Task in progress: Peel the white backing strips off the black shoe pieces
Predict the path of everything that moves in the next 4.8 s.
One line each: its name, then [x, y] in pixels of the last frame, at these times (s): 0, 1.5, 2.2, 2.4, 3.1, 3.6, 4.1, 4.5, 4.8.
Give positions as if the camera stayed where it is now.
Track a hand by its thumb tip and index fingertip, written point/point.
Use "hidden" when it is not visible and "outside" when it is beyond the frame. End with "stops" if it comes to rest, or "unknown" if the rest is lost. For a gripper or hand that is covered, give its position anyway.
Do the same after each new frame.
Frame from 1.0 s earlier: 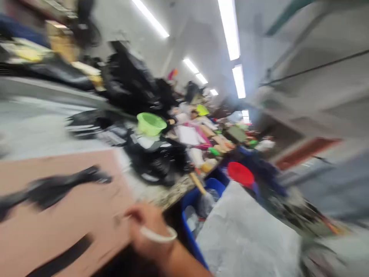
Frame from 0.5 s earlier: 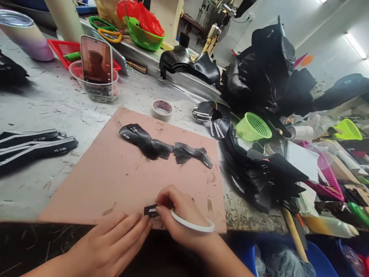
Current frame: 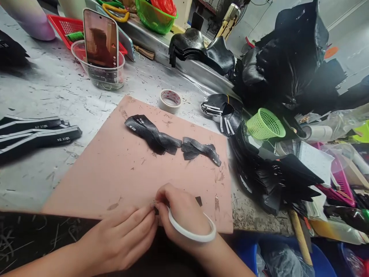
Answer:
thin white tape roll: [192, 226] [218, 229] [234, 218] [232, 216] [246, 236] [247, 214] [246, 226] [208, 231] [185, 222]
wavy black shoe strip: [173, 205] [178, 198] [173, 198] [173, 198] [172, 199] [207, 192] [212, 201] [215, 190] [215, 190]
wavy black shoe strip: hidden hidden hidden hidden hidden [150, 130] [164, 190] [157, 204] [147, 207]
left hand: [136, 234]/[158, 228] [170, 223]/[184, 213] [185, 222]/[194, 213] [188, 221]/[195, 211] [189, 240]/[196, 213] [129, 133]/[133, 141] [140, 212]/[149, 202] [131, 235]/[144, 224] [124, 239]/[142, 224]
right hand: [162, 205]/[157, 204] [197, 198]/[194, 202] [212, 195]/[207, 196] [211, 192]/[205, 194] [214, 208]/[206, 212] [232, 188]/[226, 183] [226, 202]/[222, 192] [181, 198]/[168, 185] [152, 201]/[146, 185]

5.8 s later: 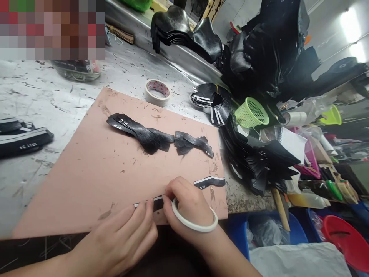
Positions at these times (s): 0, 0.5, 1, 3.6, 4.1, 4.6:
thin white tape roll: [195, 215] [203, 224] [210, 224] [219, 167] [236, 194] [246, 206]
wavy black shoe strip: [210, 182] [210, 182] [210, 182] [191, 166] [198, 171] [206, 169]
wavy black shoe strip: [158, 203] [160, 201] [156, 202] [189, 175] [196, 178] [205, 165]
stack of black shoe strips: [141, 134] [141, 134] [141, 134] hidden [122, 145] [122, 145]
left hand: [143, 235]/[152, 221] [150, 229]/[162, 217] [157, 227]/[169, 216] unknown
right hand: [171, 197]/[168, 203] [180, 196]/[176, 204] [191, 198]/[186, 205] [207, 160]/[202, 151] [217, 179]/[213, 171] [217, 177]/[210, 175]

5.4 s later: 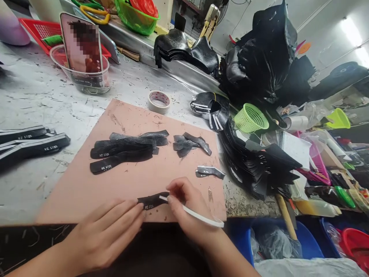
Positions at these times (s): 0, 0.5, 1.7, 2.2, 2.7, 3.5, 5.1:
thin white tape roll: [203, 217] [180, 213] [202, 215] [210, 220] [218, 215] [217, 226] [198, 223]
wavy black shoe strip: [156, 201] [159, 203] [162, 200] [162, 199] [159, 197] [179, 202] [211, 171]
left hand: [133, 225]/[147, 218] [129, 229]/[141, 221] [156, 217]/[166, 210] [168, 212]/[175, 208] [176, 214]/[179, 211] [175, 211]/[177, 207] unknown
right hand: [171, 198]/[167, 191] [152, 198]/[149, 198] [182, 194]/[180, 200] [191, 194]/[188, 200] [197, 192]/[196, 196] [196, 202]/[188, 207] [185, 202]/[176, 206]

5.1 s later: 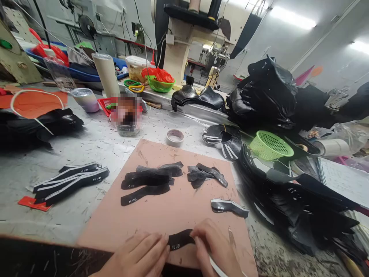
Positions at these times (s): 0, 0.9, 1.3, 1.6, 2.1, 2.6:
thin white tape roll: [218, 267] [211, 260] [222, 251] [230, 254] [239, 264] [246, 264]
wavy black shoe strip: [182, 239] [181, 235] [185, 235] [191, 231] [199, 230] [196, 230]
right hand: [203, 238]/[194, 242] [182, 236]/[181, 231] [194, 227]/[192, 234] [202, 231]/[199, 229] [211, 230]/[208, 234] [219, 232]/[216, 236]

